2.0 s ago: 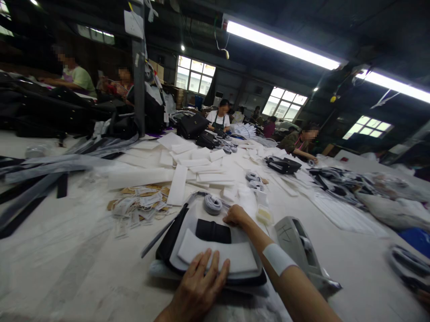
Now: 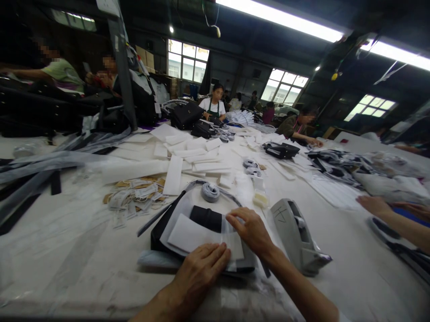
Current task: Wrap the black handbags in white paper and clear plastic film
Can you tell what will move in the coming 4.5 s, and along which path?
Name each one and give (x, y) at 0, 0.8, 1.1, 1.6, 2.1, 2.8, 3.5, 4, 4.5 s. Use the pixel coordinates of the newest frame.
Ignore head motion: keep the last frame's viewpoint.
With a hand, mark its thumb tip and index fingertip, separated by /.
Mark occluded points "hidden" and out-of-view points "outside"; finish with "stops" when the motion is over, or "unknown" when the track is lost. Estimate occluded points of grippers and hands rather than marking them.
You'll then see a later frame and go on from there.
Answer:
clear plastic film strip: (231, 240) (234, 256) (234, 256) outside (236, 239) (234, 245) (234, 239) (235, 240) (242, 241)
left hand: (221, 264)/(231, 253) (220, 269)/(234, 258) (220, 270)/(236, 260) (221, 269)/(236, 260) (229, 269)/(236, 261) (221, 263)/(233, 259) (224, 247)/(226, 256) (233, 254)/(232, 255) (235, 262)/(236, 254)
right hand: (226, 219)/(224, 221) (246, 281)/(243, 282) outside/(226, 314) outside (234, 230)/(226, 226) (244, 290)/(229, 262) (234, 241)/(234, 249) (235, 244)/(236, 249) (253, 233)/(251, 231)

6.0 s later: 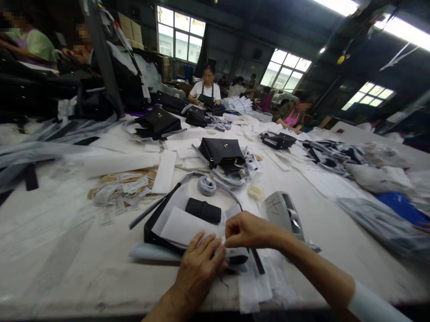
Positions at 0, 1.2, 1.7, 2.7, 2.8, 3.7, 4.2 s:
black handbag with white paper padding: (195, 228) (194, 227) (194, 228) (197, 229) (197, 230) (201, 225) (201, 216)
left hand: (226, 258)/(227, 249) (227, 257)/(225, 248) (206, 253)/(214, 246) (166, 261)/(179, 249) (164, 260)/(178, 249) (168, 252)/(180, 238) (165, 238)/(180, 228)
right hand: (229, 242)/(228, 243) (224, 228)/(218, 221) (197, 279)/(205, 235) (193, 255)/(182, 244) (188, 258)/(181, 244) (177, 260)/(179, 234) (179, 231)/(178, 222)

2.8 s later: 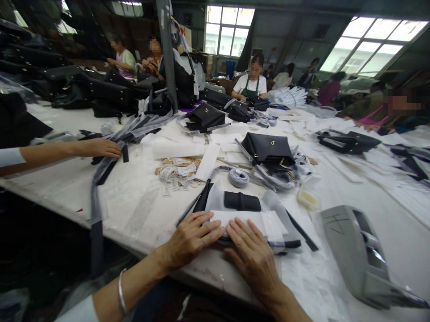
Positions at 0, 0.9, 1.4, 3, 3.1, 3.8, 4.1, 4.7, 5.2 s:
black handbag with white paper padding: (242, 219) (245, 216) (247, 207) (244, 223) (243, 226) (244, 225) (245, 222) (254, 217) (256, 211)
left hand: (212, 236)/(223, 231) (215, 230)/(225, 222) (214, 218)/(227, 212) (213, 240)/(221, 236) (215, 239)/(222, 238) (220, 236)/(224, 237) (222, 237)/(229, 234) (223, 230)/(234, 226) (222, 219)/(231, 216)
right hand: (231, 242)/(226, 227) (220, 240)/(224, 218) (224, 215)/(224, 207) (248, 248)/(242, 237) (255, 206)/(251, 209) (244, 194)/(242, 192) (233, 184)/(232, 185) (233, 207)/(230, 213) (276, 243)/(276, 249)

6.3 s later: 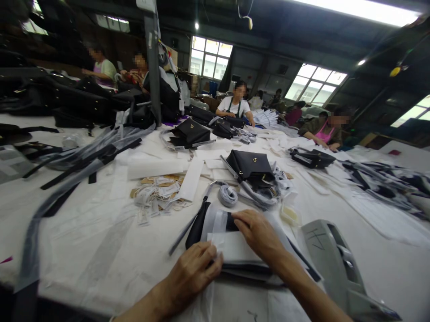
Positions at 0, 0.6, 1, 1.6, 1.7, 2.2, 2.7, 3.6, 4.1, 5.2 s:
black handbag with white paper padding: (236, 246) (235, 246) (237, 243) (244, 248) stops
clear plastic film strip: (218, 234) (216, 230) (216, 235) (216, 250) (216, 248) (218, 241) (219, 247) (218, 244) (210, 291) (218, 259)
left hand: (216, 265)/(224, 259) (217, 263)/(224, 259) (217, 265)/(225, 259) (216, 264)/(225, 261) (216, 264)/(224, 261) (207, 260)/(223, 249) (211, 262)/(215, 254) (215, 266)/(222, 257) (215, 267)/(224, 261) (217, 279)/(223, 266)
right hand: (237, 225)/(231, 222) (218, 207)/(214, 208) (220, 195)/(215, 206) (228, 235)/(217, 231) (232, 241)/(217, 230) (232, 262)/(217, 259) (226, 270)/(223, 255) (225, 241)/(219, 241) outside/(206, 321) (223, 270)/(221, 277)

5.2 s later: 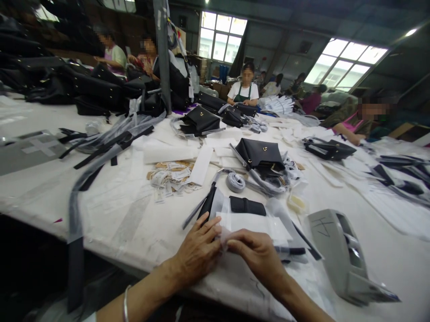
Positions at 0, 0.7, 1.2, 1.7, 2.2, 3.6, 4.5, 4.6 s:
black handbag with white paper padding: (250, 225) (250, 223) (251, 227) (253, 227) (269, 220) (278, 201) (264, 221) (263, 220)
clear plastic film strip: (224, 234) (228, 229) (232, 260) (232, 268) (238, 244) hidden (227, 241) (224, 240)
left hand: (223, 250)/(228, 241) (213, 238)/(225, 236) (221, 241)/(225, 239) (225, 229)/(224, 228) (225, 202)/(237, 201) (238, 189)/(253, 178) (224, 209)/(231, 209) (224, 208)/(231, 209)
right hand: (229, 242)/(227, 248) (245, 238)/(242, 250) (246, 278)/(241, 288) (244, 310)/(225, 301) (248, 299)/(237, 273) unknown

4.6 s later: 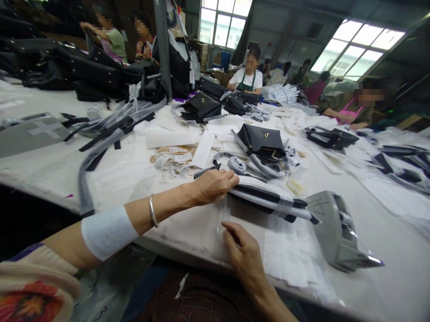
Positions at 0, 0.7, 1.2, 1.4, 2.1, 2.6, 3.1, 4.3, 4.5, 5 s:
black handbag with white paper padding: (262, 196) (248, 199) (246, 195) (246, 193) (251, 194) (252, 196) (246, 196) (245, 200) (243, 198) (244, 196)
clear plastic film strip: (225, 215) (221, 217) (223, 193) (223, 191) (224, 189) (228, 186) (229, 187) (221, 187) (219, 187) (222, 185)
left hand: (225, 187)/(232, 187) (217, 211)/(225, 208) (227, 212)/(226, 201) (224, 207)/(227, 202) (226, 196)/(231, 195) (231, 207)/(236, 200) (225, 210)/(232, 201) (227, 209)/(235, 200) stops
right hand: (229, 237)/(225, 223) (228, 229)/(217, 232) (222, 193)/(222, 196) (223, 192)/(223, 196) (226, 191)/(228, 192) (308, 194)/(305, 193) (372, 236)/(355, 243) (229, 194)/(232, 194) (228, 195)/(229, 192) (228, 187)/(228, 176)

